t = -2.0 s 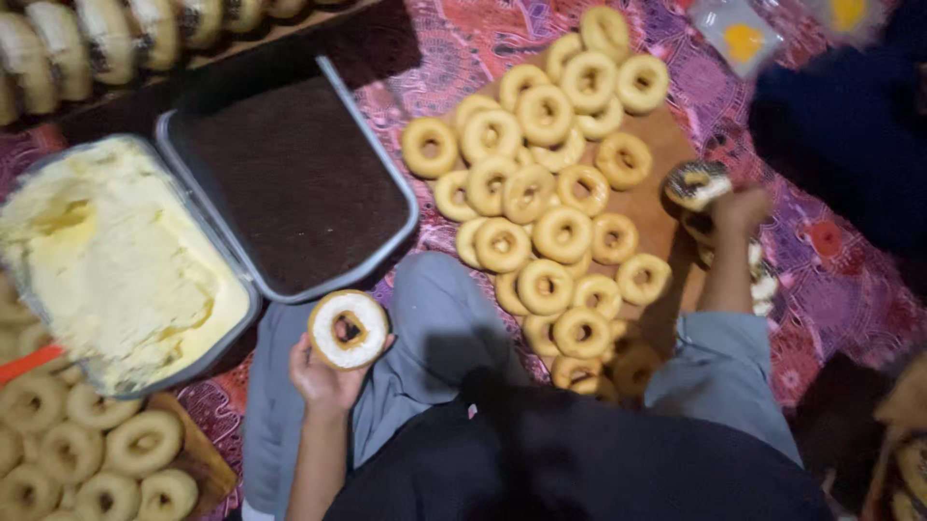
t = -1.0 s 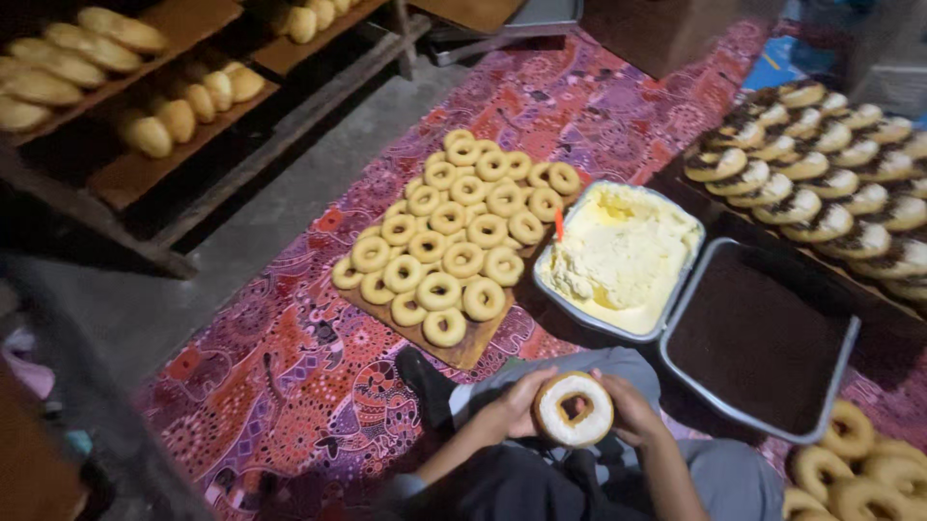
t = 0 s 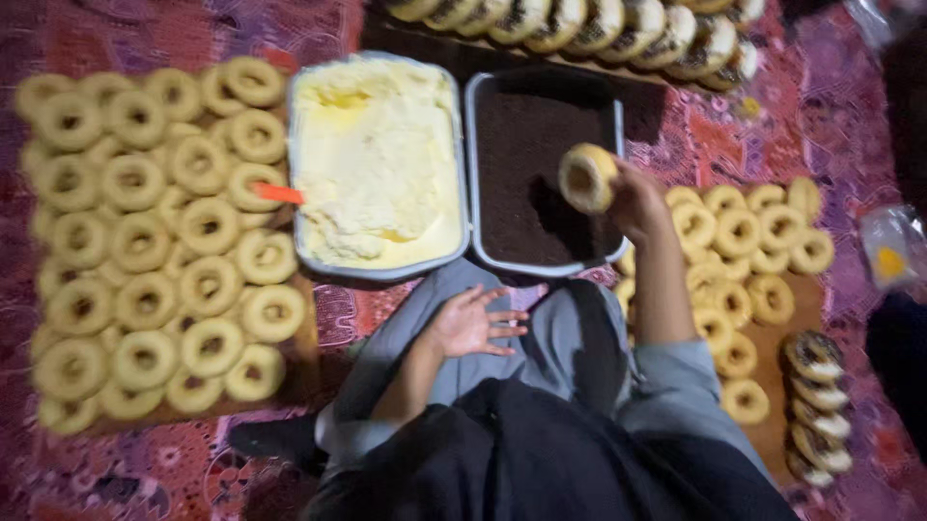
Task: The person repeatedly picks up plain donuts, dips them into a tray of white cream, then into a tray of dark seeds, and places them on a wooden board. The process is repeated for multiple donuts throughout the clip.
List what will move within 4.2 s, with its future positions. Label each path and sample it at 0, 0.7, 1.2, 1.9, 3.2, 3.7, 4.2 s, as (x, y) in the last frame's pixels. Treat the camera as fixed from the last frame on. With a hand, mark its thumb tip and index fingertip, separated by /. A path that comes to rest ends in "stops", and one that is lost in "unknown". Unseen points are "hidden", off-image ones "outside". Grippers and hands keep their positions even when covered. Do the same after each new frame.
ring donut with white cream: (588, 179) (554, 210) (761, 325) (826, 328) (839, 331) stops
golden ring donut: (811, 250) (811, 250) (811, 250) (811, 250) (811, 250) (830, 252) (754, 240)
golden ring donut: (782, 227) (782, 227) (782, 227) (782, 227) (775, 222) (852, 245) (782, 233)
left hand: (479, 284)/(506, 293) (490, 282)/(517, 289) (486, 282)/(515, 287) (502, 279)/(523, 279) stops
right hand: (616, 174)/(600, 159) (562, 223)/(561, 206) (793, 343)/(795, 329) (871, 344)/(870, 343) (797, 226)/(820, 224) (842, 247)/(837, 247) (784, 238)/(785, 230)

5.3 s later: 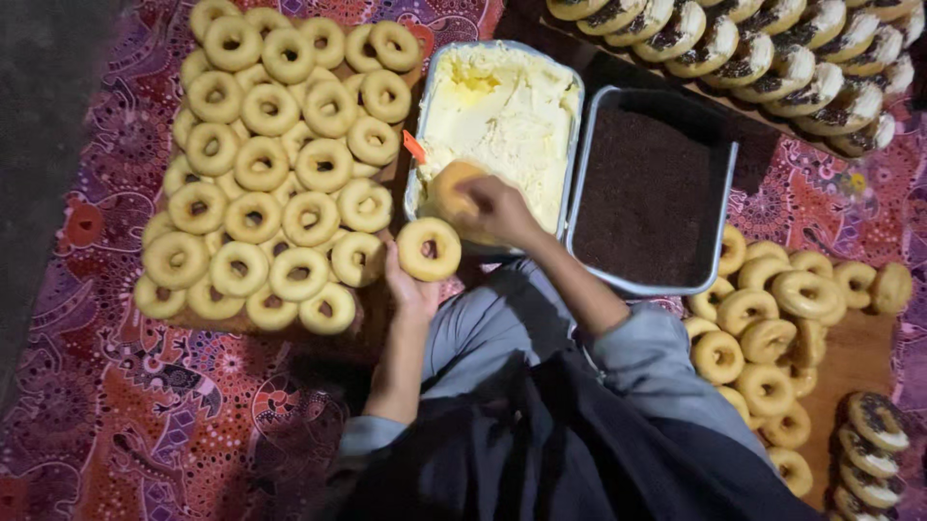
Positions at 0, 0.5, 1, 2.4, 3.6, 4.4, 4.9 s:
golden ring donut: (458, 192) (428, 242) (531, 252) (821, 359) (912, 365) stops
golden ring donut: (429, 249) (423, 263) (470, 265) (529, 300) (659, 267) (836, 359) (912, 351)
left hand: (385, 248)/(387, 228) (395, 243)/(425, 229) (433, 241)/(473, 232) (508, 285)/(529, 281) (554, 303)/(567, 300) (561, 292)/(579, 295) (611, 300)/(626, 301)
right hand: (465, 221)/(457, 194) (450, 256)/(439, 223) (516, 296)/(516, 254) (836, 381)/(833, 358) (674, 262)/(666, 252) (850, 377)/(844, 361) (912, 356)/(921, 360)

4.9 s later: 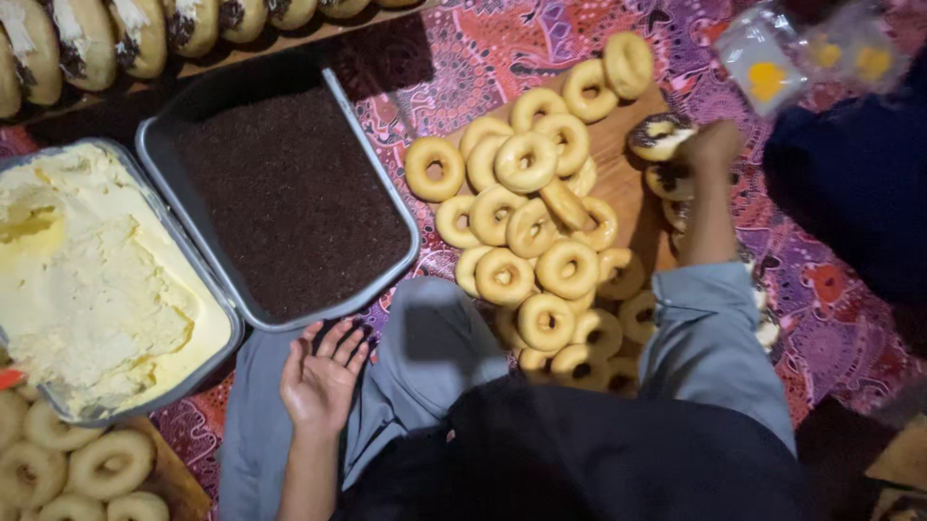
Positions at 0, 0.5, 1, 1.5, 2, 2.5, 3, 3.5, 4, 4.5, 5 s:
golden ring donut: (589, 90) (589, 90) (431, 219) (152, 406) (56, 421) (68, 380) (134, 386) (246, 324) (288, 200) (571, 180) (646, 103)
golden ring donut: (629, 64) (644, 52) (451, 186) (163, 433) (116, 422) (120, 416) (124, 429) (195, 363) (268, 359) (239, 380) (253, 381)
left hand: (292, 343)/(319, 325) (275, 346)/(301, 327) (296, 360)/(304, 325) (110, 438)/(136, 405) (63, 440)/(86, 397) (60, 455)/(87, 404) (53, 457)/(91, 408) (138, 379)/(179, 338) (215, 371)/(251, 340) (174, 396)/(214, 362) (202, 400)/(241, 380)
right hand: (682, 130)/(692, 127) (646, 53)/(652, 53) (453, 197)/(464, 164) (175, 444)/(148, 425) (80, 445)/(37, 444) (81, 421)/(43, 410) (138, 444)/(93, 432) (264, 362)/(221, 331) (285, 221)/(281, 198) (595, 202)/(593, 177) (669, 117)/(677, 111)

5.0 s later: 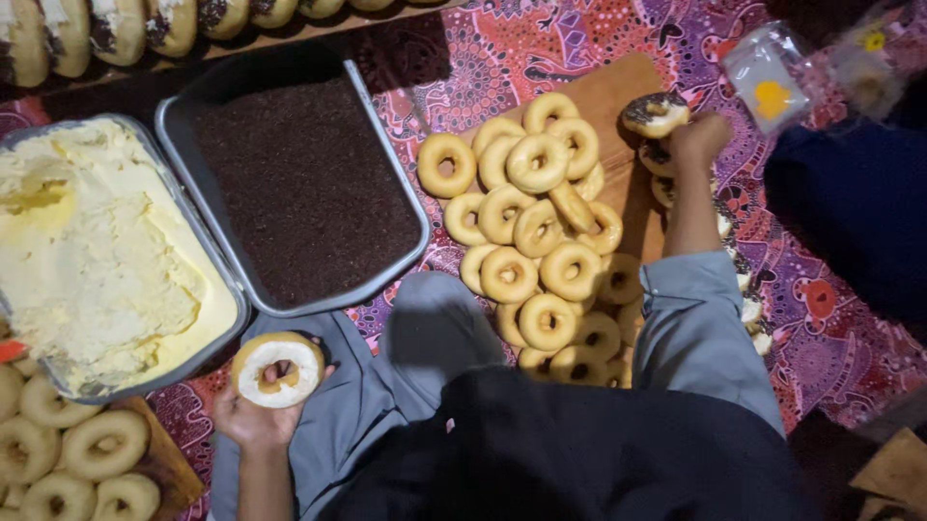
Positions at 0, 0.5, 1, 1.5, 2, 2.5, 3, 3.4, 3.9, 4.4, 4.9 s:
golden ring donut: (278, 372) (391, 378) (317, 220) (514, 209) (654, 81) (646, 81) stops
golden ring donut: hidden (600, 332) (600, 332) (600, 332) (600, 332) (600, 332) (600, 332) (600, 332) (627, 312) (566, 300) (354, 388)
golden ring donut: (645, 317) (645, 317) (645, 317) (645, 317) (645, 317) (645, 317) (645, 317) (641, 263) (652, 311) (585, 297) (337, 399)
left hand: (231, 388)/(268, 369) (360, 345)/(378, 333) (255, 379)/(281, 356) (232, 387)/(268, 361) (229, 369)/(275, 338) (231, 373)/(277, 339) (233, 377)/(282, 347) (255, 380)/(290, 362) (299, 500)/(309, 471) outside (287, 443)/(280, 398)
right hand: (678, 127)/(685, 122) (384, 349)/(377, 349) (316, 246)/(309, 227) (555, 208)/(535, 195) (682, 76)/(684, 68) (624, 196)/(619, 178) (671, 340)/(666, 344) (632, 263)/(649, 271) (654, 302)/(647, 287) (583, 304)/(580, 282) (353, 406)/(352, 364)

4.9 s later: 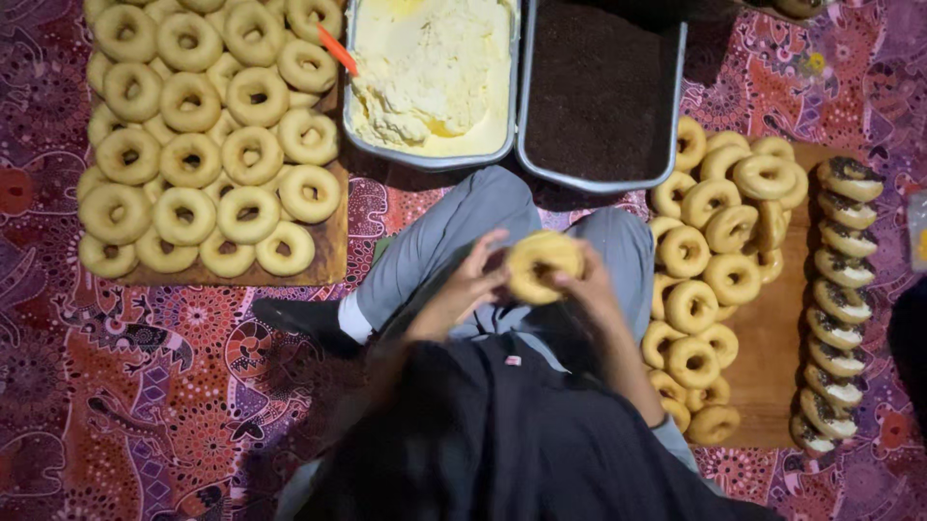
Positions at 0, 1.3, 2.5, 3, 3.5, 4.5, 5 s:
golden ring donut: (530, 275) (530, 199) (521, 283) (508, 240) (493, 194) (416, 127) (413, 180)
golden ring donut: (547, 265) (435, 221) (473, 208) (476, 227) (426, 219) (392, 187) (389, 197)
left hand: (507, 271)/(505, 239) (444, 223)/(445, 183) (464, 209)/(474, 198) (457, 212)/(479, 202) (384, 210)/(412, 194) (347, 178)/(375, 159) (356, 190)/(382, 168)
right hand: (557, 277)/(561, 249) (510, 173)/(511, 148) (519, 281)/(529, 194) (504, 306)/(511, 221) (498, 237)/(499, 193) (416, 148)/(407, 114) (417, 212)/(402, 173)

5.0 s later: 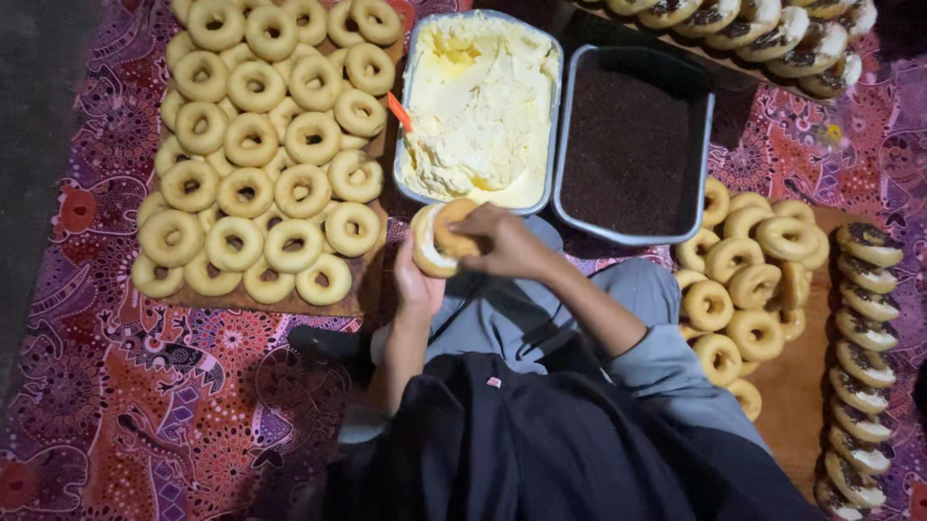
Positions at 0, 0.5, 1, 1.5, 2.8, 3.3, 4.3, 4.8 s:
golden ring donut: (458, 227) (476, 160) (471, 231) (563, 222) (805, 439) (784, 502) (802, 488) (802, 488)
golden ring donut: (433, 242) (429, 243) (443, 249) (493, 251) (527, 266) (550, 278) (598, 187) (712, 320)
left hand: (405, 234)/(429, 215) (397, 261)/(411, 231) (419, 242)/(439, 222) (463, 236)/(489, 224) (503, 249)/(523, 245) (530, 260)/(549, 257) (498, 248)/(515, 248) (488, 243)/(506, 241)
right hand: (466, 260)/(455, 224) (470, 182)/(459, 159) (486, 260)/(476, 226) (538, 267)/(539, 227) (836, 465)/(844, 456) outside/(819, 515) (597, 189)/(597, 181) (749, 330)/(733, 313)

